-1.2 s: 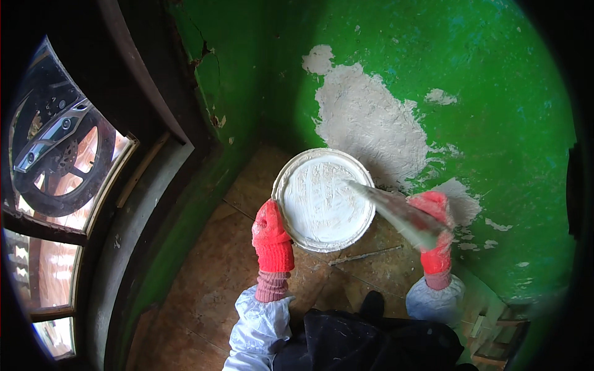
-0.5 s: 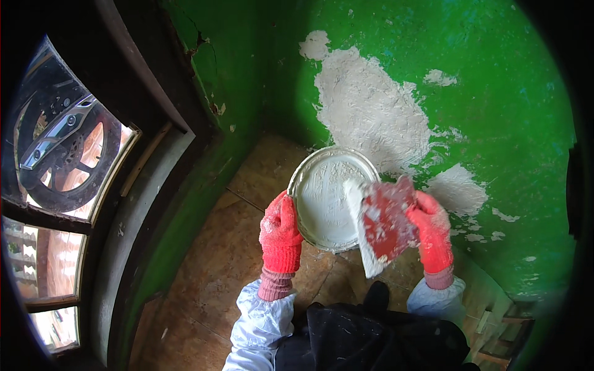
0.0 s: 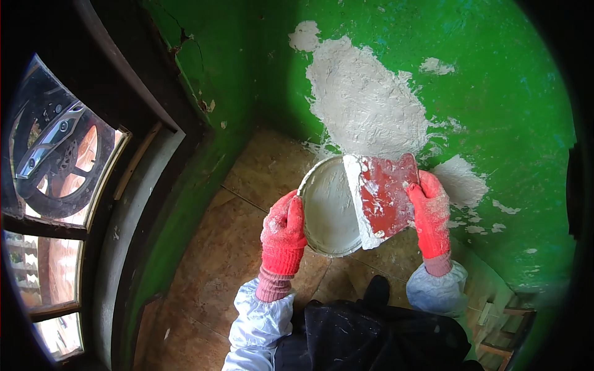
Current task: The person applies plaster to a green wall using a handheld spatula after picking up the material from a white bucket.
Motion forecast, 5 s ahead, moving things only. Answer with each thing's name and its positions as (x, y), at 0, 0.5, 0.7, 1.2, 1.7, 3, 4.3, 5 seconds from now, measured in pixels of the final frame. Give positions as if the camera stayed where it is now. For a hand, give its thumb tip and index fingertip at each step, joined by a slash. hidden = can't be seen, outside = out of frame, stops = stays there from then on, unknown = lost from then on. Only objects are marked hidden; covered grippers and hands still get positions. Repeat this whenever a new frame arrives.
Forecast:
round white plaster container: (338, 205) (340, 218) (341, 220) (335, 223) (330, 233) (324, 241) (332, 223) (328, 219)
red plaster spatula: (382, 198) (364, 210) (378, 201) (371, 210) (367, 220) (347, 250) (378, 212) (379, 220)
left hand: (297, 202)/(298, 195) (305, 202)/(306, 195) (305, 201)/(306, 192) (305, 196)/(306, 187) (309, 194)/(310, 192) (325, 194)/(317, 200) (308, 183)/(306, 187) (305, 180)/(305, 184)
right hand: (413, 186)/(411, 173) (394, 194)/(392, 180) (405, 188)/(402, 174) (401, 194)/(397, 181) (395, 203)/(390, 188) (374, 228)/(365, 215) (404, 196)/(402, 183) (402, 202)/(400, 190)

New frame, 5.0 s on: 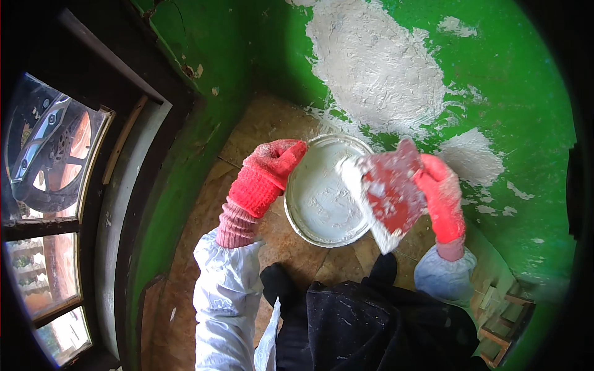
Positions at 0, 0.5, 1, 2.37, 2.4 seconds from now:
round white plaster container: (331, 191) (332, 189) (338, 180) (330, 151) (331, 150)
left hand: (304, 148)/(305, 153) (304, 149)/(299, 150) (303, 146)/(300, 147) (301, 192)/(288, 179) (299, 193)/(289, 180)
right hand: (413, 174)/(411, 160) (414, 175)/(413, 161) (413, 184)/(415, 170) (422, 189)/(423, 180) (422, 187)/(424, 180)

